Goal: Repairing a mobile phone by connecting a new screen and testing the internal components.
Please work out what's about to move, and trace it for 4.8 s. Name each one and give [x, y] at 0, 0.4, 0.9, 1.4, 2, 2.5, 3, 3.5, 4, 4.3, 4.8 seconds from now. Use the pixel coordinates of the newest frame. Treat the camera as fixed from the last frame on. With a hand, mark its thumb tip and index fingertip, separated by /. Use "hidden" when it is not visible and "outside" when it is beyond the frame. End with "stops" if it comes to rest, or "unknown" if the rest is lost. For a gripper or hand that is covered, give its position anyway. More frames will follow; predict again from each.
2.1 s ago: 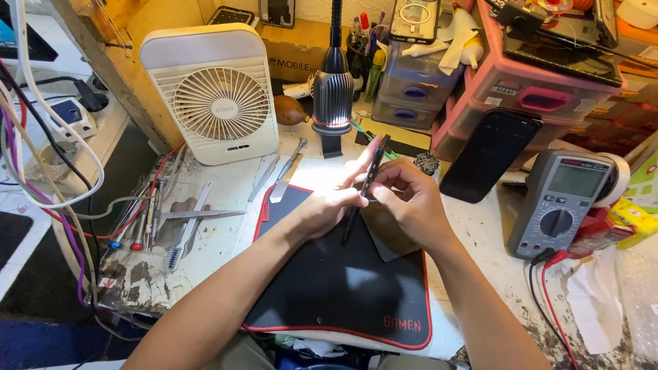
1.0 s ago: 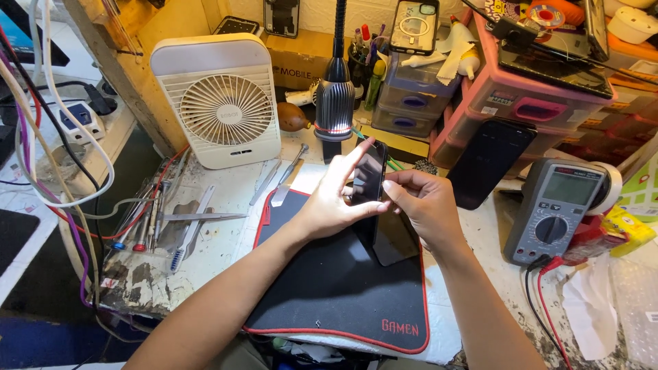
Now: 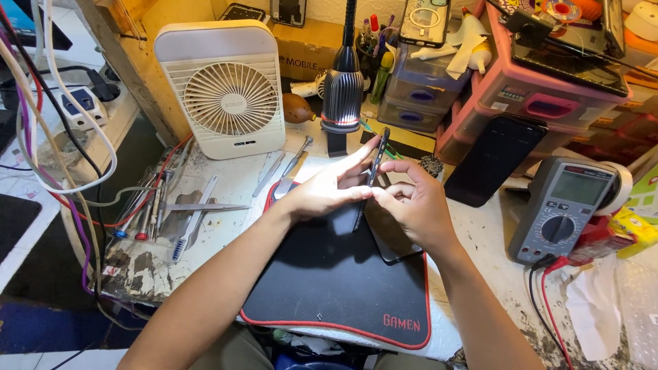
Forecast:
black smartphone without back cover: [370, 180] [371, 180] [366, 177] [365, 176] [386, 210] [399, 243] [393, 279] [396, 269] [393, 263] [384, 279] [363, 311]
left hand: [375, 191]/[376, 130] [375, 194]/[382, 133] [370, 190]/[375, 133] [368, 189]/[373, 134] [388, 217]/[404, 166] [392, 248]/[430, 200] [386, 279]/[440, 248] [388, 273]/[435, 237] [383, 266]/[429, 233] [372, 284]/[422, 253] [348, 315]/[420, 304]
right hand: [374, 190]/[381, 165] [374, 192]/[382, 170] [369, 192]/[375, 164] [371, 192]/[373, 163] [437, 160]/[431, 156] [407, 173]/[406, 170] [379, 209]/[400, 221] [384, 216]/[402, 213] [390, 214]/[400, 214] [381, 207]/[402, 218] [425, 170]/[426, 185]

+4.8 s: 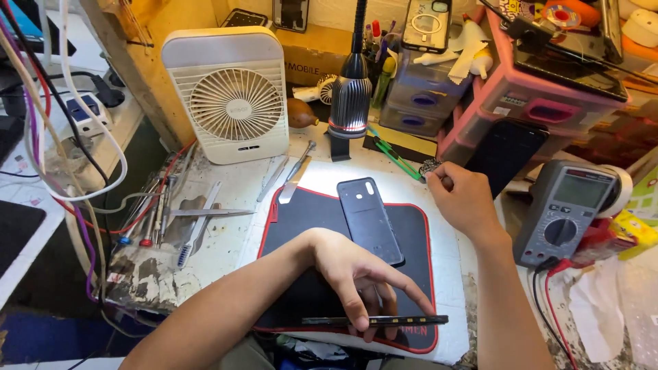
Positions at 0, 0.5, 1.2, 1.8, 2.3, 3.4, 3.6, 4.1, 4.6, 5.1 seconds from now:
black smartphone without back cover: [375, 321] [374, 246] [363, 242] [369, 261] [368, 279] [333, 246] [335, 246] [356, 213] [365, 206] [366, 194]
curved metal tweezers: [271, 179] [271, 179] [274, 187] [329, 149] [372, 163] [448, 223] [446, 233] [418, 178] [410, 199] [398, 209]
slim metal screwdriver: [300, 161] [300, 161] [300, 161] [310, 166] [390, 155] [462, 239] [465, 254] [447, 274] stops
left hand: [361, 325]/[431, 313] [361, 261]/[427, 238] [353, 221]/[415, 205] [356, 251]/[422, 236] [366, 278]/[413, 262] [310, 237]/[390, 222] [319, 239]/[391, 220] [359, 218]/[367, 168] [368, 215]/[373, 177] [370, 206]/[375, 164]
right hand: [431, 176]/[432, 192] [314, 192]/[307, 191] [273, 178]/[288, 173] [325, 165]/[338, 141] [384, 154]/[381, 153] [454, 242]/[456, 249] [451, 253]/[455, 259] [432, 186]/[415, 186] [397, 198]/[390, 186] [386, 206]/[378, 196]

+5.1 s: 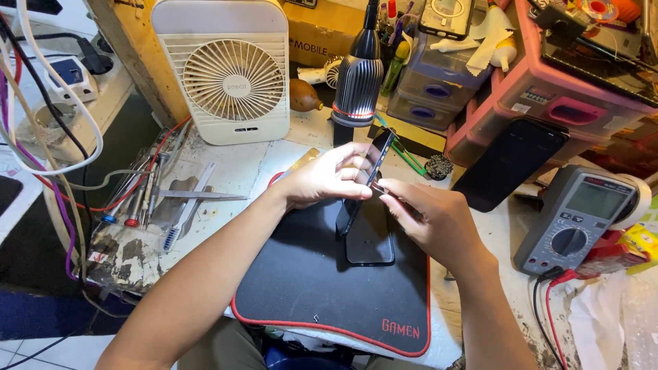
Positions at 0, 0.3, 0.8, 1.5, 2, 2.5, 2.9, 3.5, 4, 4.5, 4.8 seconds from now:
right hand: [386, 197]/[378, 185] [384, 199]/[376, 186] [387, 197]/[378, 185] [386, 194]/[377, 186] [386, 195]/[376, 183] [387, 195]/[378, 186] [387, 196]/[378, 185] [385, 192]/[376, 198] [387, 201]/[378, 205] stops

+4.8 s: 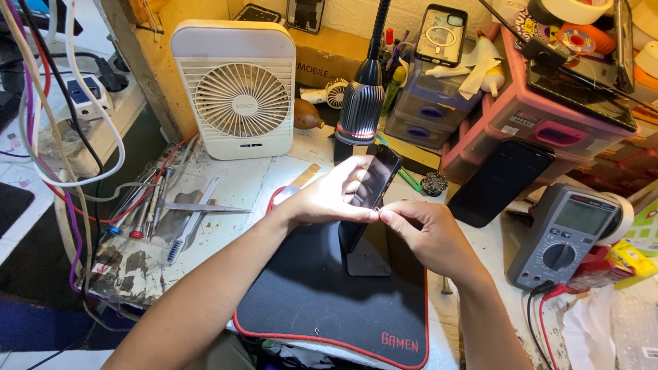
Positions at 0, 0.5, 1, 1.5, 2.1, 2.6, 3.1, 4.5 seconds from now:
right hand: [386, 216]/[378, 223] [387, 220]/[381, 231] [384, 217]/[383, 234] [385, 217]/[389, 237] [383, 216]/[389, 235] [381, 216]/[387, 233] [382, 215]/[385, 229] [383, 218]/[379, 223]

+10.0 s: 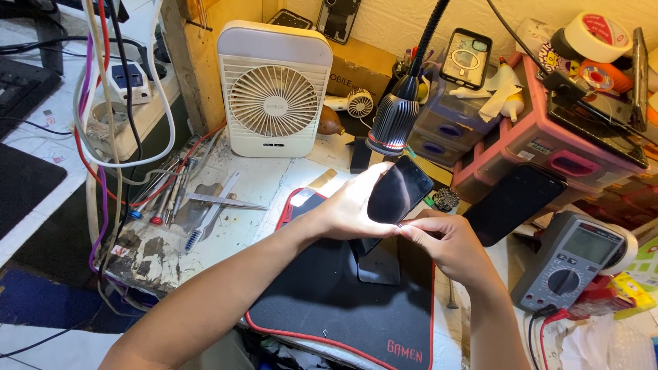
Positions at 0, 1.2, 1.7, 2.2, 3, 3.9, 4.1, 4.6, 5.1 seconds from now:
black smartphone without back cover: [392, 205] [388, 202] [383, 198] [384, 206] [391, 216] stops
curved metal tweezers: [425, 230] [430, 228] [424, 207] [429, 218] [442, 197] stops
left hand: [397, 230]/[391, 163] [398, 226]/[390, 160] [391, 209]/[389, 169] [397, 213]/[391, 173] [405, 228]/[401, 175] [406, 224]/[400, 182] stops
right hand: [401, 230]/[393, 230] [409, 227]/[399, 225] [421, 219]/[415, 201] [426, 202]/[418, 190] [465, 190]/[463, 191] stops

